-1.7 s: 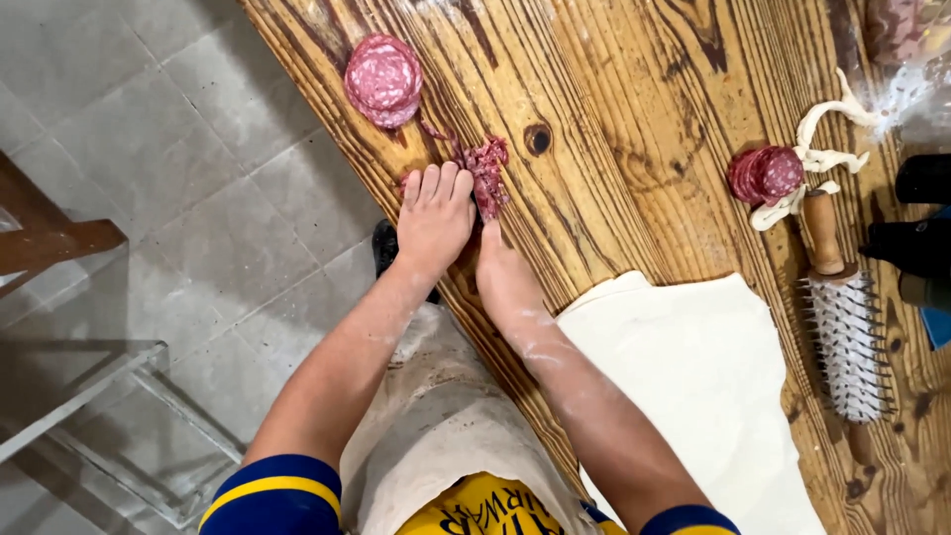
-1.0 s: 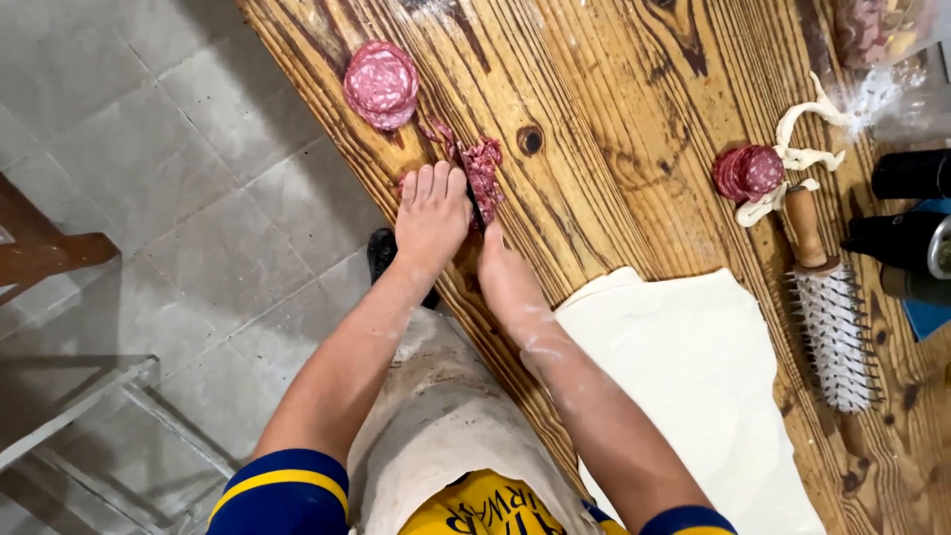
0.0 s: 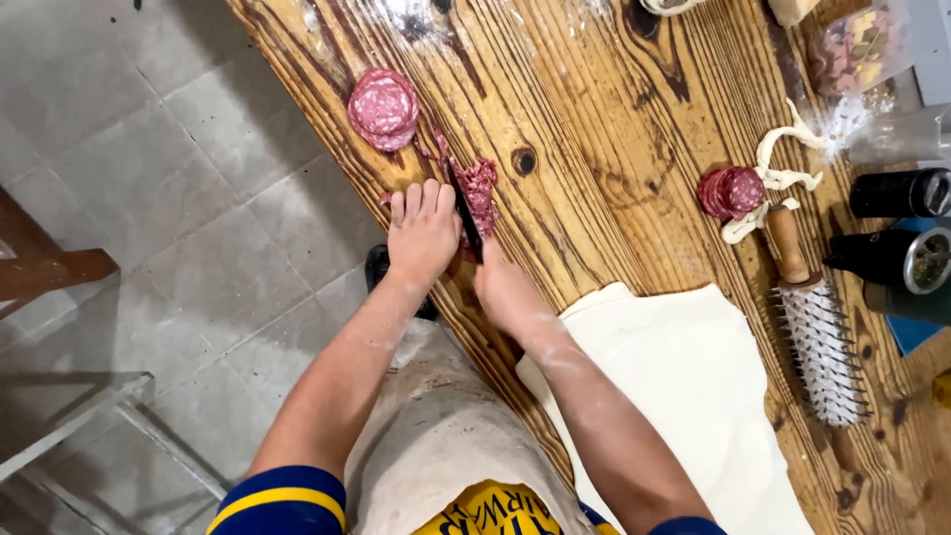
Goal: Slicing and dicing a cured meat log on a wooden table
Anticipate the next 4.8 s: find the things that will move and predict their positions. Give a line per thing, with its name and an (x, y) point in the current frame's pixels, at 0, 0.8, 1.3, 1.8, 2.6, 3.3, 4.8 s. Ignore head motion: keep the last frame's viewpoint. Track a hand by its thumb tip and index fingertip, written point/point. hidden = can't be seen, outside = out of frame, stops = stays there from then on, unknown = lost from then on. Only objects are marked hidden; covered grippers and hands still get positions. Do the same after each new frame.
black kitchen knife: (470, 226) (467, 222) (473, 219) (457, 226) (466, 224) (448, 226) (441, 225)
left hand: (450, 214)/(444, 212) (450, 214)/(444, 207) (450, 213)/(442, 201) (445, 214)/(437, 212) (444, 210)/(432, 200) (432, 211)/(425, 203) (426, 224)/(419, 217)
right hand: (479, 279)/(487, 259) (479, 271)/(487, 249) (479, 274)/(493, 258) (468, 266)/(473, 243) (476, 266)/(484, 257) (467, 273)/(468, 248) (461, 270)/(462, 247)

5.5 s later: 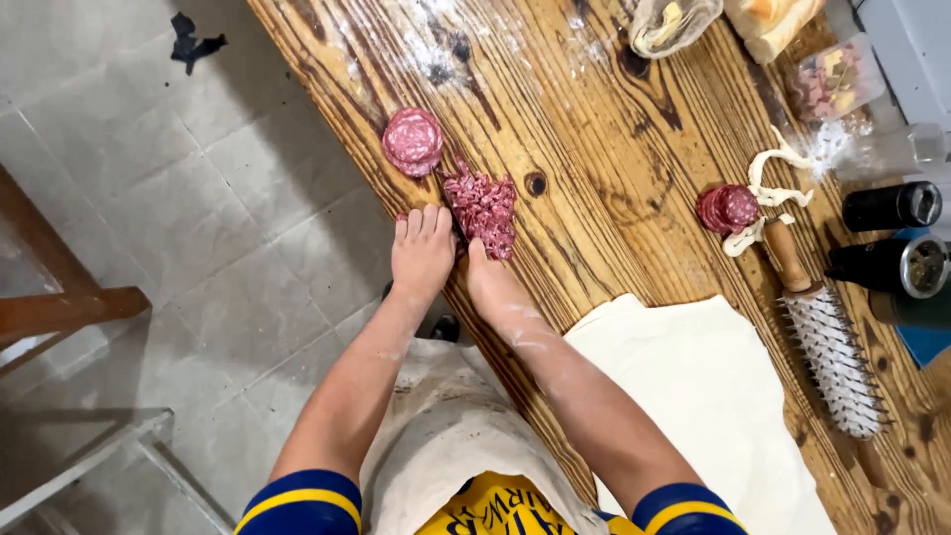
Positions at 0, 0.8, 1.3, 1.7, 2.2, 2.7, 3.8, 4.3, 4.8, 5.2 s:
black kitchen knife: (459, 236) (456, 243) (453, 235) (453, 231) (460, 234) (447, 240) (481, 257) (459, 256) (454, 252) (462, 257)
left hand: (449, 227)/(442, 223) (444, 231)/(436, 224) (445, 231)/(438, 221) (444, 229)/(437, 227) (440, 232)/(430, 227) (440, 235)/(434, 224) (442, 251)/(434, 219) (445, 257)/(436, 233) (440, 247)/(438, 243) (439, 250)/(438, 244)
right hand: (481, 268)/(475, 253) (478, 280)/(473, 268) (476, 266)/(472, 249) (479, 269)/(473, 253) (476, 267)/(480, 247) (467, 266)/(463, 250) (495, 298)/(501, 285) (476, 292)/(481, 286) (480, 283)/(469, 267) (493, 294)/(483, 277)

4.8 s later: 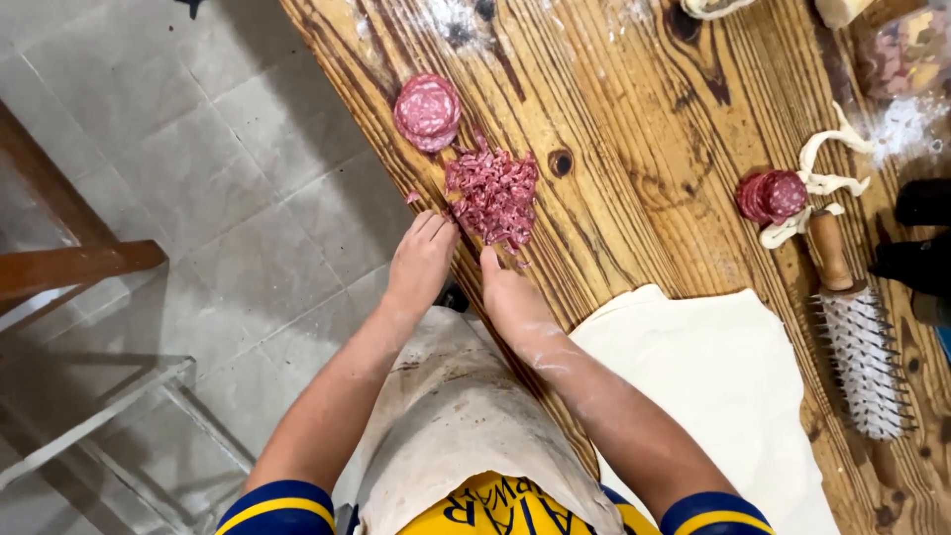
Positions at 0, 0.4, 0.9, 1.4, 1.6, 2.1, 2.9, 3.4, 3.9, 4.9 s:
black kitchen knife: (473, 244) (480, 250) (475, 247) (473, 240) (483, 242) (500, 259) (476, 250) (495, 247) (531, 268) (541, 291)
left hand: (458, 235)/(455, 230) (457, 239)/(456, 233) (453, 238)/(454, 231) (444, 235)/(446, 239) (443, 230)/(447, 230) (441, 251)/(449, 242) (442, 233)/(442, 230) (414, 205)/(413, 201) (463, 239)/(455, 209) (503, 261)/(502, 257)
right hand: (499, 279)/(488, 260) (512, 292)/(502, 271) (497, 283)/(489, 277) (484, 292)/(483, 271) (498, 295)/(493, 278) (517, 288)/(509, 279) (505, 296)/(495, 280) (511, 286)/(518, 275) (539, 313)/(552, 313) (569, 341)/(560, 333)

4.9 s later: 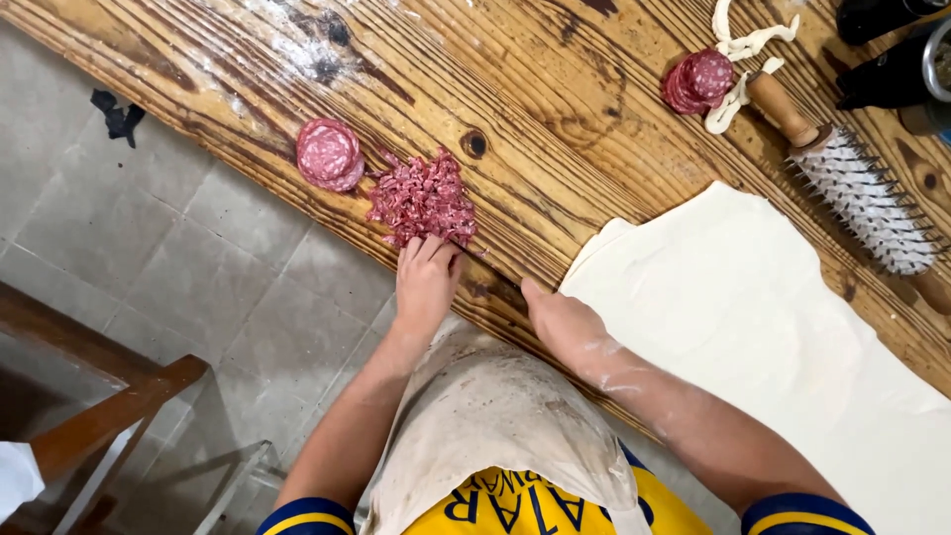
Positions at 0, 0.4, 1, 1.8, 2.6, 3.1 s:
black kitchen knife: (498, 275) (520, 286) (531, 272) (497, 216) (494, 185) (500, 205)
pile of chopped salami: (422, 202) (422, 202) (430, 202) (434, 206) (437, 214) (449, 217)
left hand: (459, 260)/(455, 257) (443, 248)/(445, 242) (385, 204)/(389, 172) (415, 169)/(410, 162) (408, 171)/(405, 169) (461, 172)/(461, 167)
right hand: (541, 310)/(532, 305) (566, 326)/(555, 316) (539, 313)/(550, 311) (511, 252)/(524, 252) (536, 216)/(528, 213) (509, 249)/(516, 247)

